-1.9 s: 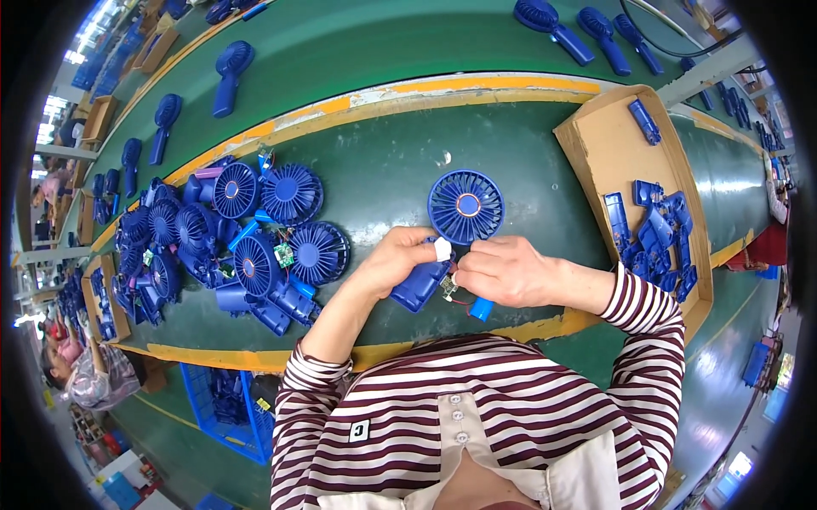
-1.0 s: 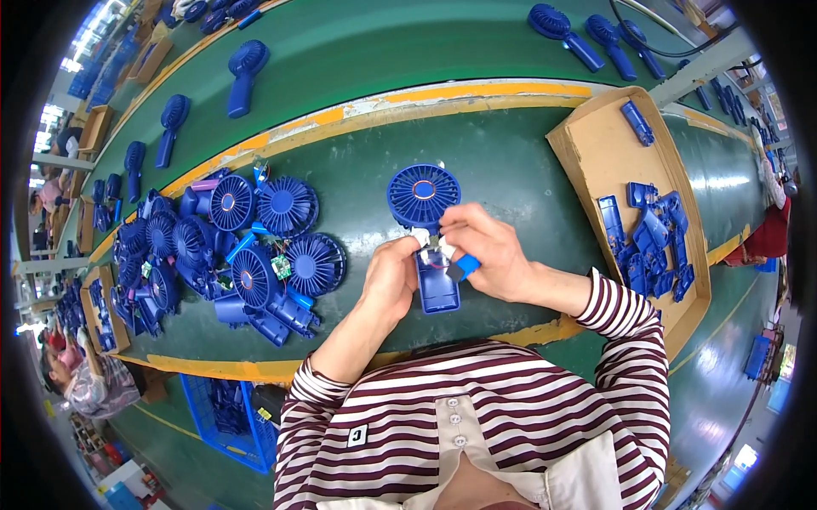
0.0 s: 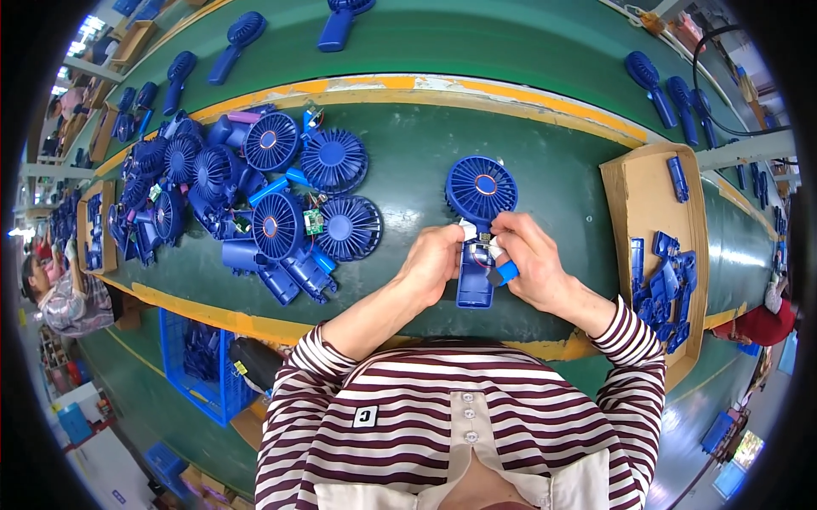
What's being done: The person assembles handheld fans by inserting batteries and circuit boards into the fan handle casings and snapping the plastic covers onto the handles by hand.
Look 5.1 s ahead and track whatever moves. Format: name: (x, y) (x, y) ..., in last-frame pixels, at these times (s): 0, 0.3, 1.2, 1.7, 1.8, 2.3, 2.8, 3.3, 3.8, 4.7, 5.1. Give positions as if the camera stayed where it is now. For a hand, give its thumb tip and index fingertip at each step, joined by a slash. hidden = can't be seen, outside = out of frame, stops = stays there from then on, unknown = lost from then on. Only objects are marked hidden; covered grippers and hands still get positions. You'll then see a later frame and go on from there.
blue handheld fan: (479, 224) (477, 224) (478, 226) (477, 224) (477, 223) (472, 225) (479, 225) (479, 226) (477, 224) (469, 226) (461, 214)
blue battery with circuit board: (504, 273) (492, 278) (480, 280) (480, 276) (480, 277) (475, 279) (488, 278) (487, 280) (487, 272) (485, 246) (477, 262)
left hand: (463, 230)/(480, 232) (460, 230)/(477, 234) (469, 264)/(480, 242) (468, 264)/(481, 243) (468, 256)/(478, 240) (465, 251)/(473, 243) (467, 266)/(484, 242) (473, 261)/(487, 242) (470, 248)/(478, 245) (467, 247)/(475, 243) (466, 231)/(475, 228)
right hand: (502, 254)/(500, 240) (500, 258)/(497, 242) (493, 268)/(490, 246) (496, 268)/(497, 254) (496, 266)/(497, 254) (493, 269)/(495, 257) (500, 265)/(497, 250) (501, 265)/(497, 249) (496, 261)/(498, 251) (492, 258)/(490, 237) (497, 301)/(489, 275)

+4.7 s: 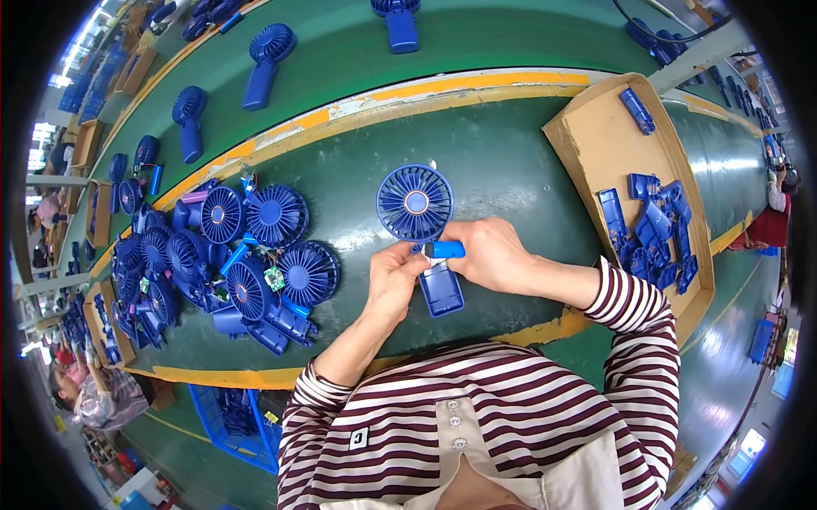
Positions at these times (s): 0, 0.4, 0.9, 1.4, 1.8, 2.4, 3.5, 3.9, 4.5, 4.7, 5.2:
blue handheld fan: (424, 236) (412, 226) (415, 228) (407, 225) (398, 226) (407, 224) (400, 233) (410, 235) (420, 237) stops
blue battery with circuit board: (446, 250) (436, 271) (430, 263) (431, 273) (427, 269) (427, 274) (417, 282) (429, 284) (444, 282) stops
blue plastic handle cover: (637, 111) (637, 111) (637, 111) (637, 111) (637, 111) (637, 111) (637, 111) (601, 142) (499, 225) (495, 240) (452, 271)
left hand: (428, 257)/(435, 250) (421, 242)/(431, 236) (421, 243)/(432, 237) (418, 241)/(426, 235) (412, 241)/(420, 232) (415, 245)/(419, 231) (405, 253)/(414, 242) (409, 258)/(420, 244) (426, 256)/(435, 245) (424, 258)/(432, 246) (401, 240)/(426, 240)
right hand: (455, 261)/(448, 240) (470, 302)/(449, 282) (439, 306)/(430, 281) (434, 308)/(451, 256) (437, 296)/(452, 237) (450, 276)/(456, 218) (605, 140)/(603, 129) (634, 99)/(635, 94) (506, 233)/(508, 212) (508, 273)/(511, 232) (472, 293)/(474, 243)

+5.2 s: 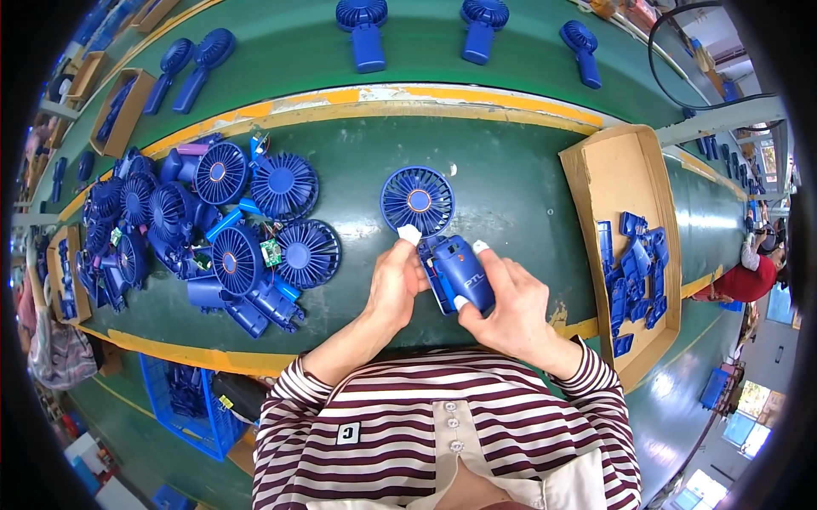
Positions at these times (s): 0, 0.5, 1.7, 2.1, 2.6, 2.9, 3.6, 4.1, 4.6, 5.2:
blue handheld fan: (429, 235) (430, 234) (411, 232) (404, 232) (409, 224) (393, 158) (415, 17) (474, 25) stops
blue plastic handle cover: (463, 273) (447, 272) (441, 274) (437, 275) (438, 264) (427, 192) (429, 26) (496, 44) stops
blue round fan head: (171, 209) (171, 209) (171, 209) (171, 209) (171, 209) (171, 209) (171, 209) (160, 210) (281, 218) (524, 192)
left hand: (409, 235)/(431, 240) (408, 230)/(435, 233) (437, 245)/(446, 237) (440, 250)/(446, 235) (448, 253)/(448, 224) (415, 214)/(407, 182) (177, 294)/(171, 285) (171, 219)/(145, 219) (226, 261)/(229, 207) (216, 316)/(212, 283)
right hand: (475, 297)/(486, 249) (451, 297)/(463, 258) (444, 287)/(446, 274) (437, 283)/(442, 272) (442, 273)/(438, 260) (420, 201)/(422, 193) (405, 53)/(416, 21) (341, 203)/(335, 156) (298, 250)/(301, 159) (547, 204)/(531, 173)

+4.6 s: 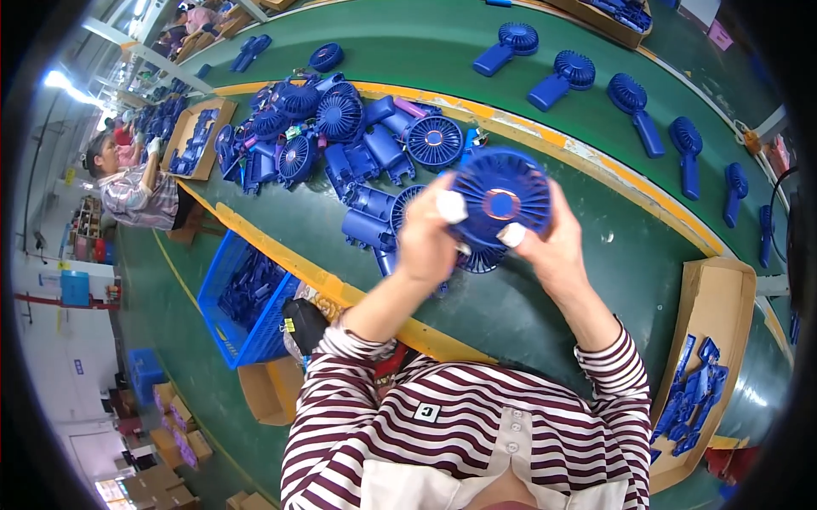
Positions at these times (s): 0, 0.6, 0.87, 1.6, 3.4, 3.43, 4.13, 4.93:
blue round fan head: (500, 200) (650, 278) (618, 267) (616, 262) (629, 230) (628, 226) (607, 263) (597, 252)
blue open handle casing: (366, 229) (373, 235) (372, 233) (562, 301) (595, 293) (594, 291) (549, 302) (554, 313)
blue battery with circuit board: hidden hidden hidden (623, 309) (586, 332) (590, 330) (575, 345) (575, 341)
left hand: (437, 205)/(454, 168) (359, 248)/(375, 219) (360, 241)/(375, 214) (559, 304)/(575, 292) (605, 263)/(605, 275) (605, 259)/(604, 271) (581, 277)/(578, 291) (569, 287)/(578, 289)
right hand: (508, 228)/(529, 168) (663, 294)/(660, 266) (632, 273)/(628, 253) (628, 266)/(624, 244) (607, 314)/(578, 306) (614, 309)/(581, 303) (579, 322)/(585, 310) (578, 325)/(584, 314)

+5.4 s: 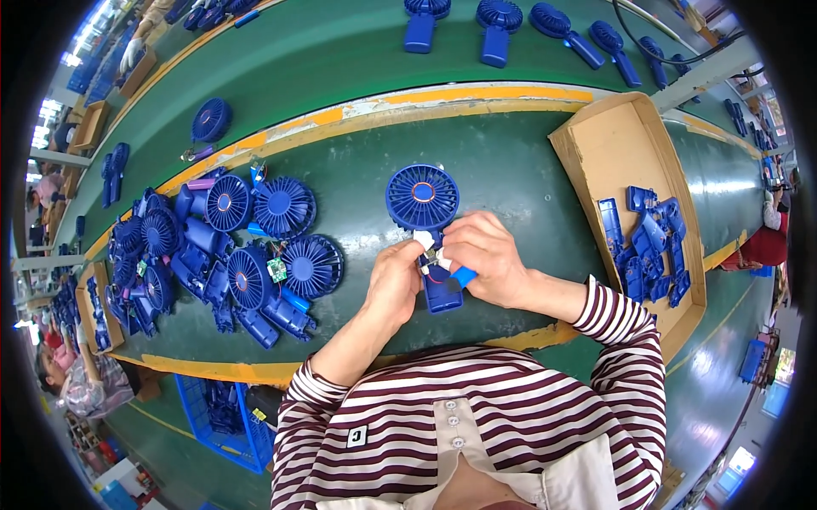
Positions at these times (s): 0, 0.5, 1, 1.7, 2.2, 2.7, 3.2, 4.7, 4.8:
blue round fan head: (423, 198) (424, 195) (424, 197) (421, 204) (426, 205) (425, 202) (416, 195) (389, 193) (383, 195)
blue open handle casing: (440, 282) (446, 281) (445, 282) (441, 289) (445, 288) (444, 287) (437, 277) (435, 264) (435, 261)
blue battery with circuit board: (462, 277) (474, 250) (469, 268) (445, 285) (450, 272) (454, 268) (450, 244) (432, 267) (433, 264)
left hand: (421, 241)/(434, 240) (416, 234)/(436, 231) (419, 238)/(438, 237) (434, 262)/(441, 253) (430, 253)/(439, 250) (425, 244)/(438, 247) (428, 246)/(433, 238) (419, 237)/(427, 229) (416, 236)/(422, 226)
right hand: (457, 263)/(450, 255) (459, 248)/(461, 238) (462, 253)/(458, 245) (458, 270)/(452, 257) (456, 261)/(458, 256) (457, 260)/(456, 254) (456, 260)/(448, 239) (430, 301)/(452, 253) (430, 296)/(450, 253)

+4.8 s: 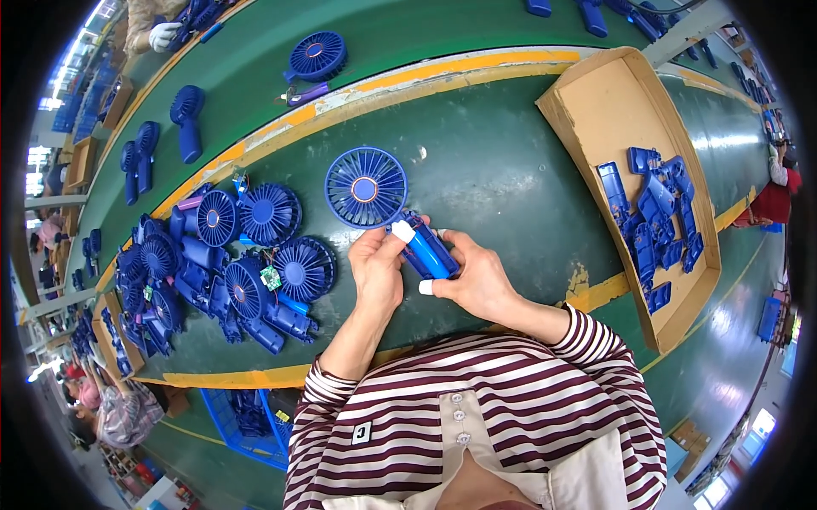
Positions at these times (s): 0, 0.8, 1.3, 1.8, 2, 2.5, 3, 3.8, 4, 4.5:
blue round fan head: (366, 187) (381, 185) (381, 192) (399, 199) (386, 211) (388, 197) (381, 198) (386, 197) (386, 200) (392, 197)
blue open handle casing: (429, 249) (420, 265) (414, 269) (422, 275) (413, 284) (415, 274) (409, 275) (411, 275) (414, 277) (421, 276)
blue battery with circuit board: (428, 252) (426, 271) (415, 273) (422, 280) (413, 288) (415, 278) (408, 280) (410, 279) (413, 281) (420, 280)
blue fan head with purple battery: (318, 56) (318, 56) (318, 56) (365, 42) (296, 136) (324, 202) stops
blue plastic handle cover: hidden (697, 254) (697, 254) (697, 254) (697, 254) (697, 254) (677, 269) (648, 289) (628, 238) (638, 202)
pile of blue handle covers: (652, 209) (652, 209) (652, 209) (652, 209) (652, 209) (652, 209) (638, 206) (613, 133) stops
left hand: (404, 226)/(411, 214) (410, 236)/(413, 219) (402, 244)/(412, 233) (410, 252)/(424, 240) (398, 258)/(410, 249) (403, 247)/(413, 239) (397, 247)/(407, 241) (399, 247)/(410, 239) (400, 252)/(412, 240) (406, 250)/(419, 239)
right hand: (428, 286)/(445, 238) (443, 273)/(426, 240) (384, 142)/(393, 132) (342, 61)/(380, 16) (288, 174)/(303, 105) (609, 179)/(609, 178) (673, 223)/(685, 227) (643, 295)/(661, 286) (636, 247)/(649, 223) (655, 211)/(652, 193)

